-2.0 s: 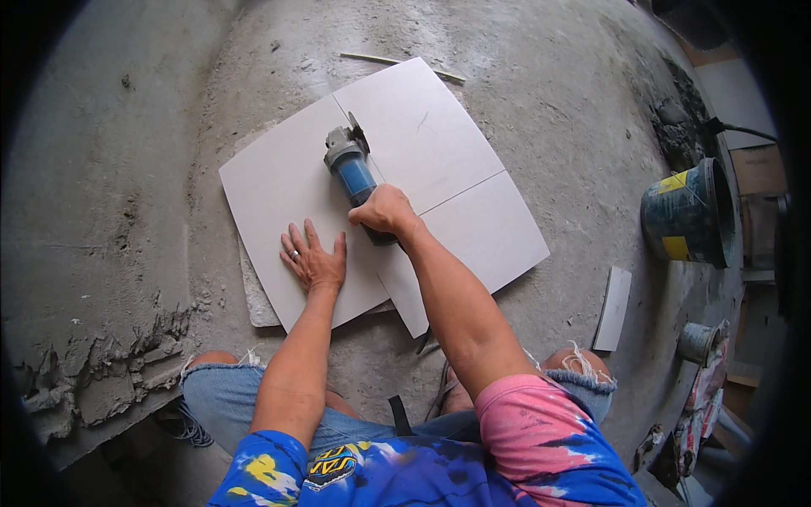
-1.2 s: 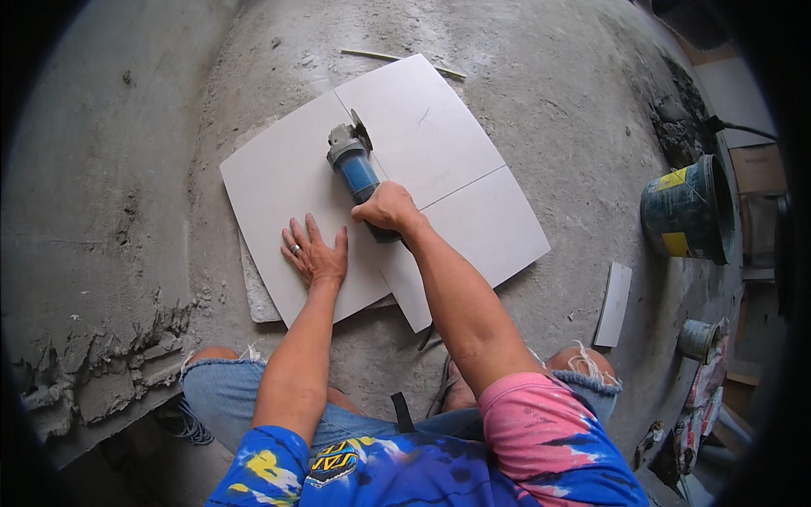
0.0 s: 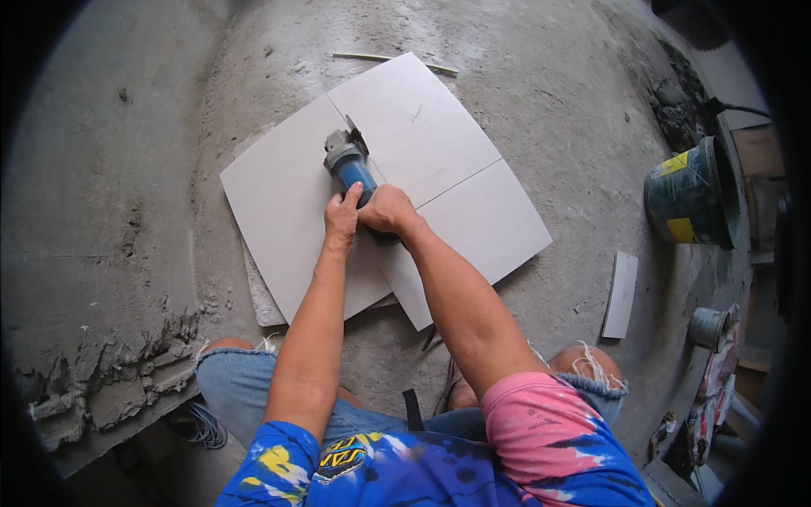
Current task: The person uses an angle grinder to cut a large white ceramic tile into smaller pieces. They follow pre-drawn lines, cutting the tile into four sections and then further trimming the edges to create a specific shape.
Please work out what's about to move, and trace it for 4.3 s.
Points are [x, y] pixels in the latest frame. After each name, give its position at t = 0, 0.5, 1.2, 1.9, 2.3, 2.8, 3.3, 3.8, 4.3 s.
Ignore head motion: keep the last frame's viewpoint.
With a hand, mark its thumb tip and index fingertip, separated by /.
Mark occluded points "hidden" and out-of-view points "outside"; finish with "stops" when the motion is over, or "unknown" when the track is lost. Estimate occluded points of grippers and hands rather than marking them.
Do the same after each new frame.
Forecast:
left hand: [356, 182]/[360, 194] [359, 186]/[360, 195] [359, 186]/[362, 198] [360, 188]/[363, 200] [363, 192]/[366, 205] [363, 192]/[365, 204] [362, 193]/[365, 205] [365, 196]/[366, 208] [367, 197]/[366, 207]
right hand: [353, 212]/[378, 210] [354, 219]/[380, 214] [356, 218]/[381, 215] [358, 221]/[381, 216] [359, 227]/[385, 220] [360, 226]/[385, 219] [360, 226]/[384, 219] [362, 231]/[387, 224] [361, 230]/[389, 226]

